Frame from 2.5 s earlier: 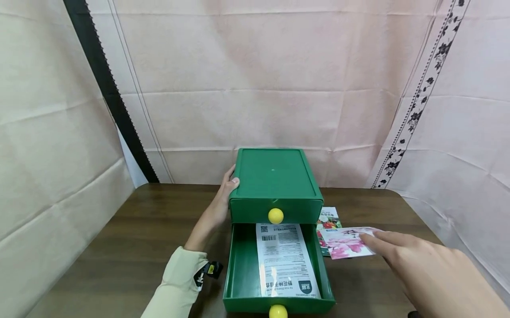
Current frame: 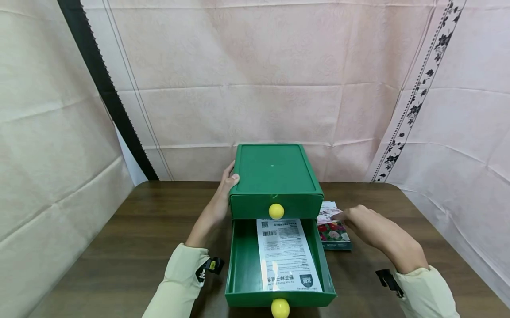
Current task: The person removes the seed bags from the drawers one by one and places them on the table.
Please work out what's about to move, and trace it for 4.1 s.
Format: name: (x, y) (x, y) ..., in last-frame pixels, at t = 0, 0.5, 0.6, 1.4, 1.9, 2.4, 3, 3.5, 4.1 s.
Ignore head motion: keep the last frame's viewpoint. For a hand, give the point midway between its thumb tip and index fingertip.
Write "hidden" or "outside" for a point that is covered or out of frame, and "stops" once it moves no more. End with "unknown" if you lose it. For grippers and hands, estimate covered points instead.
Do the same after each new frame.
right hand: (335, 226) (335, 232) (336, 234) (331, 242) (333, 240) (335, 230) (336, 229) (334, 233) (306, 266)

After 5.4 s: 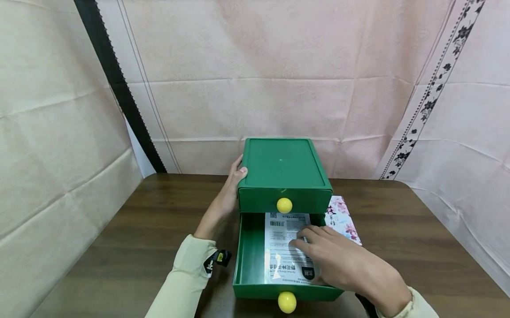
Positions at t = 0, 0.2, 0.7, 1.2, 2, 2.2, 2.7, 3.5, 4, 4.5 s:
white printed seed bag: (290, 248) (289, 248) (289, 248) (289, 247) (293, 240) (292, 232) (289, 225) (293, 232) (302, 241) (312, 248)
right hand: (299, 266) (297, 264) (294, 266) (292, 269) (303, 262) (304, 251) (308, 230) (315, 240) (330, 254) (345, 267)

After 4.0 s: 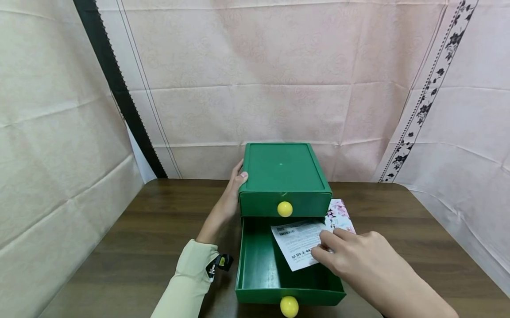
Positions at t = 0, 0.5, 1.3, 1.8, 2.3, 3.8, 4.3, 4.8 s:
white printed seed bag: (303, 243) (314, 250) (342, 253) (358, 248) (363, 235) (349, 220) (343, 216) (338, 216)
right hand: (331, 255) (346, 268) (378, 274) (400, 270) (398, 250) (373, 229) (358, 222) (350, 218)

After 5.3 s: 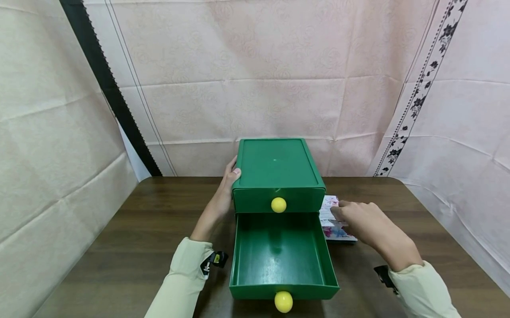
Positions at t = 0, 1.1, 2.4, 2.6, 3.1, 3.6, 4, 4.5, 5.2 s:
right hand: (340, 227) (334, 233) (318, 230) (313, 234) (305, 265) (280, 299) (266, 308) (265, 304) (264, 303)

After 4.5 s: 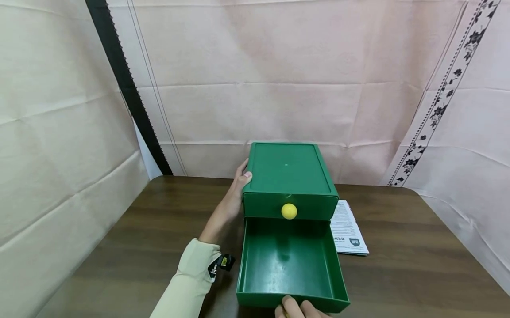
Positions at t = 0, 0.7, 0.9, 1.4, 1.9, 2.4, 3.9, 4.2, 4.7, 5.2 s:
green drawer with yellow knob: (291, 266) (290, 264) (290, 262) (291, 255) (289, 248) (287, 241) (283, 228) stops
right hand: (272, 314) (271, 313) (273, 310) (276, 303) (284, 278) (284, 259) (283, 238) (281, 238) (277, 245) (285, 226)

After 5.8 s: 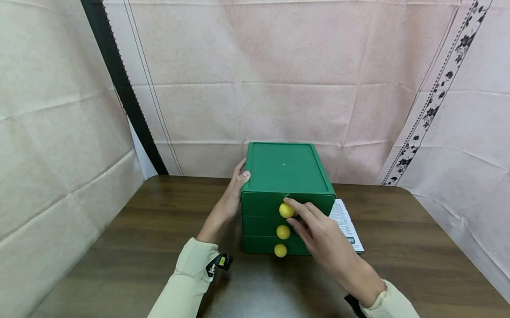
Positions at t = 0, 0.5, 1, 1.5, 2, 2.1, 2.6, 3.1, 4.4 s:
green drawer with yellow knob: (287, 205) (287, 206) (288, 210) (285, 216) (289, 225) (290, 227) (290, 238) (292, 244) (292, 249)
right hand: (284, 213) (284, 215) (286, 221) (282, 237) (284, 259) (284, 265) (289, 289) (289, 303) outside

